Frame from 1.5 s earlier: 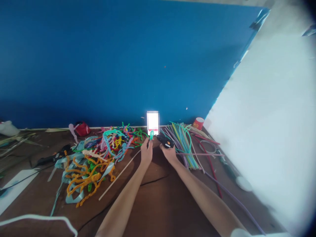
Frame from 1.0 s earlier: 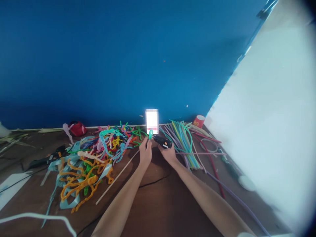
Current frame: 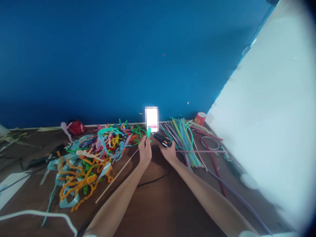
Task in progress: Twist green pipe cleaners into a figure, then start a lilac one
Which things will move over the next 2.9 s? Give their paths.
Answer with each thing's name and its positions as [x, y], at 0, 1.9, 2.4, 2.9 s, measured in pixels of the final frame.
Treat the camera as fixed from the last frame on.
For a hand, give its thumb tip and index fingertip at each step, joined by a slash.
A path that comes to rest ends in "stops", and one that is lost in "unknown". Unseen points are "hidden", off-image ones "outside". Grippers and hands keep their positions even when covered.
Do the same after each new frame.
right hand: [158, 142]/[160, 143] [161, 138]/[164, 136] [164, 136]/[164, 141] [161, 139]/[163, 136]

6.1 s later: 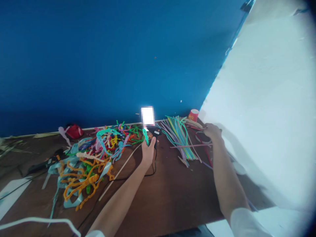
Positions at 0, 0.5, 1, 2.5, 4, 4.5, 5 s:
green looped pipe cleaner figure: [146, 136] [146, 136] [147, 135] [145, 135] [147, 135] [148, 135] [156, 136]
red utility knife: hidden hidden [184, 114] [168, 116] [161, 134] [163, 134] [185, 135]
right hand: [204, 130]/[202, 128] [201, 130]/[200, 127] [186, 120]/[186, 117] [171, 122]/[168, 115] [163, 136]/[158, 134] [164, 136]/[159, 135] [194, 127]/[195, 126]

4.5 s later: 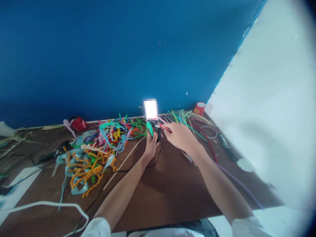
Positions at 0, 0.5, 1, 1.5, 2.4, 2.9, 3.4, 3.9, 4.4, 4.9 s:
green looped pipe cleaner figure: [150, 128] [158, 130] [158, 127] [154, 126] stops
black hot glue gun: [157, 129] [157, 129] [165, 122] [168, 121] [165, 125] [165, 125] [164, 125] [166, 126] stops
red utility knife: [165, 128] [192, 130] [218, 131] stops
left hand: [156, 131]/[156, 130] [165, 135]/[161, 135] [163, 130]/[163, 128] [154, 129]/[158, 133] [156, 131]/[156, 135] stops
right hand: [167, 130]/[162, 129] [199, 121]/[201, 120] [161, 128]/[158, 130] [167, 124]/[165, 128] [165, 130]/[164, 133] [164, 130]/[163, 131] [164, 131]/[163, 131] [165, 131]/[165, 132] [163, 130]/[163, 132] [164, 130]/[168, 133]

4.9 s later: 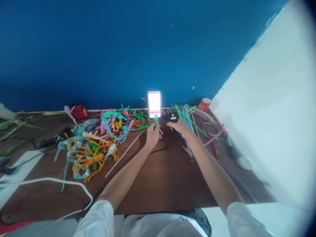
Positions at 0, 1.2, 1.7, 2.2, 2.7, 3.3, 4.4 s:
green looped pipe cleaner figure: [157, 120] [157, 121] [154, 120] [140, 110] [149, 105] [164, 117] [164, 111]
black hot glue gun: [171, 118] [169, 119] [171, 118] [164, 122] [162, 135] [164, 137] [164, 137]
left hand: [160, 123]/[160, 127] [159, 123]/[160, 129] [157, 122]/[158, 128] [143, 112]/[146, 116] [153, 110]/[151, 111] [164, 123]/[164, 122] [165, 115]/[164, 116]
right hand: [167, 123]/[170, 127] [166, 126]/[170, 128] [167, 124]/[170, 126] [163, 129]/[164, 124] [163, 144]/[166, 136] [186, 114]/[184, 114] [184, 104]/[180, 108]

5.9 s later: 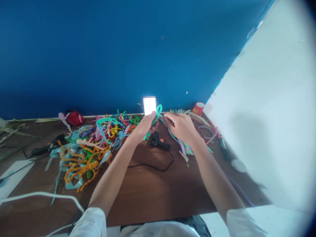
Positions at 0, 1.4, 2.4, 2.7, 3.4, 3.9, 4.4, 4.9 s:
green looped pipe cleaner figure: [157, 113] [164, 126] [165, 127] [165, 131] [162, 119] [163, 120] [166, 115] [164, 114]
green pipe cleaner: [187, 131] [188, 126] [176, 123] [174, 126] [170, 123] hidden hidden hidden
left hand: [158, 112]/[158, 123] [165, 126]/[162, 134] [163, 126]/[157, 135] [162, 132]/[155, 137] [160, 120]/[158, 128] [161, 120]/[158, 129] [166, 116]/[165, 118] [160, 116]/[162, 117]
right hand: [167, 119]/[164, 121] [167, 121]/[166, 125] [168, 124]/[174, 125] [163, 123]/[169, 126] [165, 123]/[166, 127] [166, 122]/[161, 114] [168, 118]/[165, 115] [165, 117]/[165, 119]

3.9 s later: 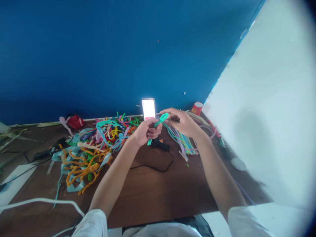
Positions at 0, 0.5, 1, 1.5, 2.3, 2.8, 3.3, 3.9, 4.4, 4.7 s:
left hand: [159, 120]/[157, 129] [164, 116]/[163, 119] [159, 116]/[161, 117] [161, 116]/[161, 121] [163, 118]/[165, 125] [161, 120]/[162, 116] [160, 119]/[161, 115] [161, 118]/[160, 115] [165, 119]/[165, 122] [164, 117]/[165, 120]
right hand: [164, 122]/[159, 114] [165, 118]/[163, 115] [163, 117]/[164, 120] [164, 117]/[165, 119] [166, 121]/[165, 119] [162, 116]/[163, 117] [161, 117]/[160, 114] [161, 117]/[160, 112] [165, 118]/[164, 117] [164, 118]/[166, 120]

